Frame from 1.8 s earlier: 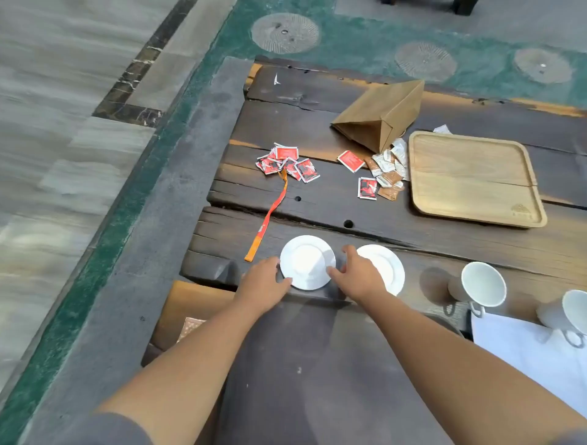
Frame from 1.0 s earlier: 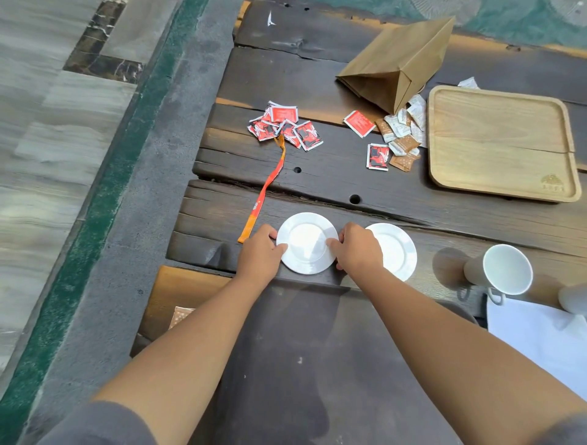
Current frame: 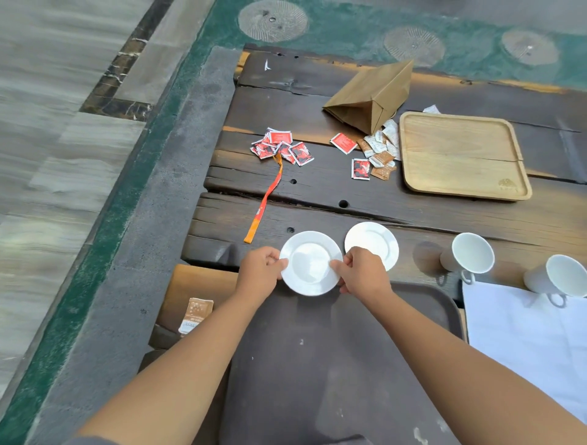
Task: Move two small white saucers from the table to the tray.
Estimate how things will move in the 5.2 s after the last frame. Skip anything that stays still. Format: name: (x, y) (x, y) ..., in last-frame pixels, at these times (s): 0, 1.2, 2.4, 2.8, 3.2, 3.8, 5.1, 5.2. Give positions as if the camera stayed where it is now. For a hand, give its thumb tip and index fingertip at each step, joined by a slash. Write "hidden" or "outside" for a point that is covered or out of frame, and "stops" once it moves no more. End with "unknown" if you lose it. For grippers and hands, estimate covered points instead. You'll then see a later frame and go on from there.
small white saucer: (311, 263) (311, 336) (307, 310) stops
left hand: (283, 260)/(281, 262) (283, 329)/(282, 337) (280, 303)/(274, 309) (280, 302)/(274, 309) (286, 319)/(279, 303) (329, 335)/(325, 307) (346, 244)/(341, 241) (347, 244)/(342, 243)
right hand: (335, 262)/(348, 268) (338, 338)/(348, 344) (330, 311)/(340, 317) (332, 311)/(340, 317) (341, 324)/(354, 327) (379, 340)/(388, 321) (396, 248)/(403, 248) (395, 250)/(402, 249)

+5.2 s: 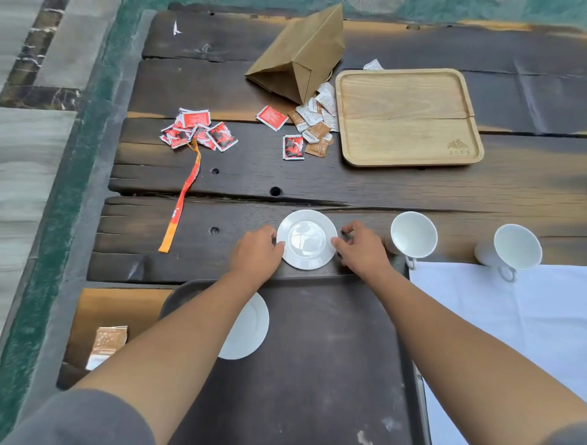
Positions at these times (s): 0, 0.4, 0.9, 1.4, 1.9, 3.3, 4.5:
small white saucer: (307, 239) (307, 239) (308, 238) (315, 270) (322, 317) (332, 315) (333, 317)
left hand: (278, 240)/(274, 239) (279, 241)/(276, 244) (277, 241)/(274, 243) (280, 273)/(278, 275) (286, 317)/(283, 319) (299, 316)/(296, 319) (302, 309)/(297, 317)
right hand: (333, 239)/(343, 236) (331, 238)/(339, 240) (336, 238)/(341, 240) (344, 267)/(353, 271) (353, 315)/(363, 323) (361, 312)/(368, 320) (361, 312)/(373, 321)

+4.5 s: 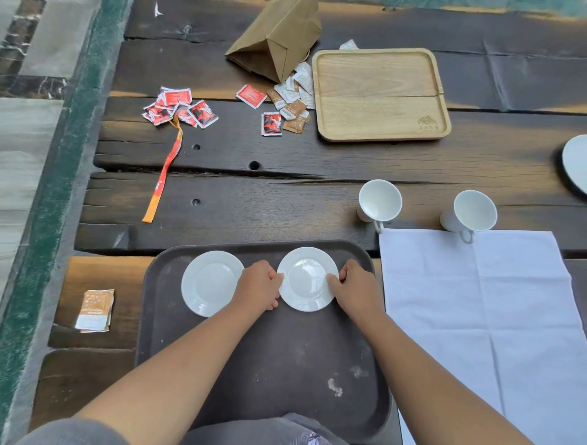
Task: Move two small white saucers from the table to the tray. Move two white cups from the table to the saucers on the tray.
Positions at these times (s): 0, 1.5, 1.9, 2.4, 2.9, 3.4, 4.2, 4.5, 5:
white cup: (379, 203) (379, 203) (379, 203) (379, 203) (379, 203) (378, 202) (386, 210) (398, 231) (414, 299)
left hand: (278, 273)/(273, 280) (354, 310)/(344, 276) (367, 294)/(354, 272) (373, 261)/(356, 242) (382, 239)/(362, 199) (381, 233)/(360, 191) (389, 249)/(375, 203) (401, 275)/(385, 223) (414, 343)/(398, 281)
right hand: (333, 274)/(344, 282) (409, 314)/(413, 286) (417, 291)/(419, 264) (403, 250)/(409, 225) (393, 228)/(394, 190) (386, 227)/(381, 192) (390, 235)/(387, 199) (399, 255)/(404, 218) (418, 333)/(412, 280)

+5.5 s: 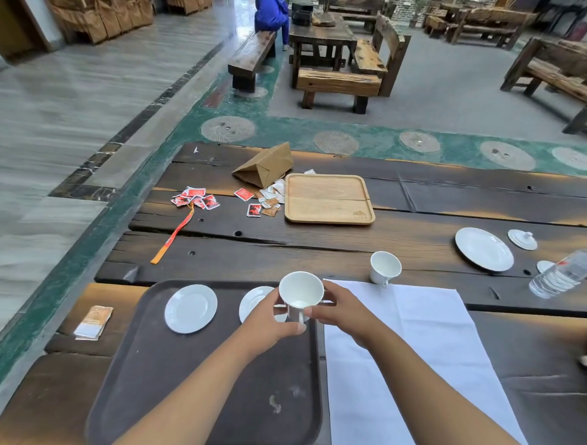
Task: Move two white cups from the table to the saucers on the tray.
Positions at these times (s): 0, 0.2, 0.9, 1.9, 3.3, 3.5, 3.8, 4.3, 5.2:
white cup: (301, 293) (285, 292) (207, 291) (179, 287) (184, 295) stops
left hand: (304, 326)/(298, 292) (289, 324)/(284, 292) (207, 322)/(208, 292) (177, 314)/(177, 282) (182, 324)/(178, 286) (182, 326)/(179, 288) (183, 325)/(182, 292) (178, 331)/(174, 292) (164, 358)/(168, 329)
right hand: (304, 310)/(301, 286) (288, 310)/(285, 286) (207, 307)/(211, 285) (174, 304)/(185, 282) (182, 315)/(194, 286) (181, 315)/(194, 287) (183, 317)/(196, 291) (188, 318)/(205, 295) (203, 347)/(220, 325)

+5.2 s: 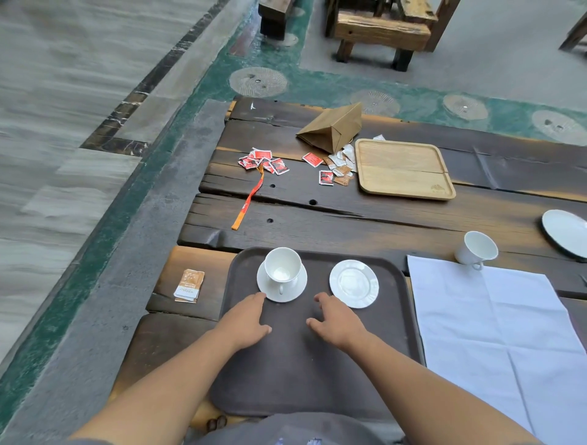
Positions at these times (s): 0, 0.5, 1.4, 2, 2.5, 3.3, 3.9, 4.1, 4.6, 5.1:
white cup: (477, 249) (477, 249) (477, 249) (477, 249) (477, 249) (478, 247) (478, 243) (483, 239) (508, 233) (526, 250)
left hand: (271, 326)/(266, 297) (306, 323)/(300, 305) (453, 335)/(439, 316) (477, 328)/(458, 303) (480, 300)/(460, 279) (488, 269)/(469, 233) (483, 268)/(468, 236) (488, 266)/(473, 232) (517, 263)/(500, 223) (537, 280)/(523, 237)
right hand: (308, 318)/(316, 297) (346, 324)/(352, 308) (481, 338)/(477, 320) (502, 332)/(497, 316) (502, 293)/(499, 281) (489, 262)/(487, 243) (485, 257)/(484, 235) (490, 253)/(486, 233) (516, 250)/(509, 228) (538, 258)/(524, 244)

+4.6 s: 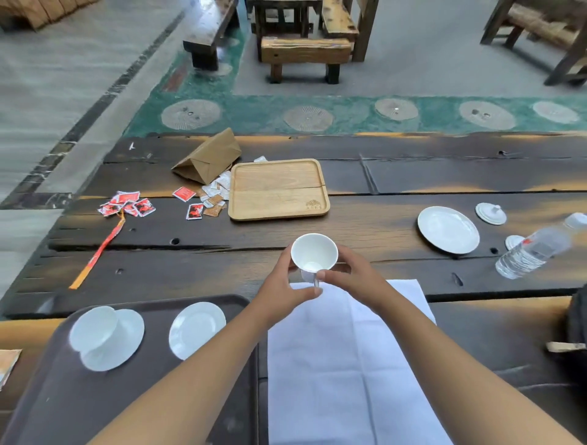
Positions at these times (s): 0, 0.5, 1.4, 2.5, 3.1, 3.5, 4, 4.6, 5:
white cup: (314, 256) (275, 287) (166, 306) (183, 306) (191, 308) (189, 312) (190, 318) stops
left hand: (321, 289)/(306, 245) (282, 321)/(270, 271) (167, 339)/(166, 292) (181, 333)/(184, 305) (189, 335)/(188, 306) (187, 345)/(186, 311) (186, 349)/(183, 311) (188, 354)/(182, 310) (175, 361)/(178, 319)
right hand: (317, 274)/(315, 250) (277, 296)/(277, 278) (166, 310)/(176, 295) (181, 312)/(194, 298) (191, 321)/(202, 301) (189, 330)/(198, 301) (190, 340)/(203, 308) (188, 344)/(203, 309) (187, 344)/(207, 312)

